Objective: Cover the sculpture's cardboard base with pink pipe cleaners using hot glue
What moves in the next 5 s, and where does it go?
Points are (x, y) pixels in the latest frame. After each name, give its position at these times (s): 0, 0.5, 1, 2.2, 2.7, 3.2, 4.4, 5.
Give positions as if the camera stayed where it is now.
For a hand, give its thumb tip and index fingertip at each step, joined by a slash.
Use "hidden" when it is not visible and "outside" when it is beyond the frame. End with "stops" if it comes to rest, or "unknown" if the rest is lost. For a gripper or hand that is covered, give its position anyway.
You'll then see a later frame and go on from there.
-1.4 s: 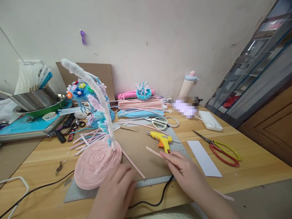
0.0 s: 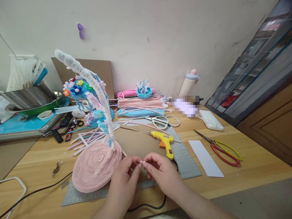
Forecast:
pink pipe cleaner: (157, 172) (154, 175) hidden (173, 200) (167, 201) (167, 201) (166, 200) (187, 186)
left hand: (140, 163)/(144, 165) (136, 171)/(144, 168) (141, 172)/(148, 166) (136, 173)/(144, 177) (137, 172)/(144, 177) (140, 177)/(146, 182) (140, 176)/(143, 180) (137, 175)/(141, 181)
right hand: (140, 164)/(143, 167) (139, 160)/(144, 167) (139, 169)/(145, 173) (143, 186)/(149, 181) (144, 177)/(144, 182) (145, 181)/(150, 187) unknown

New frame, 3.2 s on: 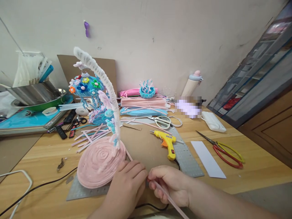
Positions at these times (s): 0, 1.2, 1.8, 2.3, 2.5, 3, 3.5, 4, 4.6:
pink pipe cleaner: (170, 198) (169, 198) (189, 185) (171, 202) (169, 201) (167, 199) (167, 200) (171, 200) (174, 199)
left hand: (143, 174)/(149, 180) (143, 173)/(146, 178) (140, 173)/(144, 179) (141, 172)/(145, 177) (141, 174)/(146, 178) (140, 173)/(145, 179) (144, 175)/(148, 179) (143, 175)/(146, 181) (103, 179)/(104, 157)

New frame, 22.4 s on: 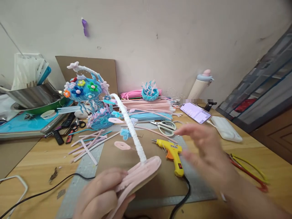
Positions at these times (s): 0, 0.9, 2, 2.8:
sculpture with round pink base and white curved stem: (136, 178) (132, 197) (126, 189) (126, 192)
left hand: (126, 185)/(115, 206) (127, 214)/outside unknown
right hand: (181, 145)/(184, 128) (155, 201)/(143, 211) (150, 218)/(126, 210) (152, 215)/(125, 204)

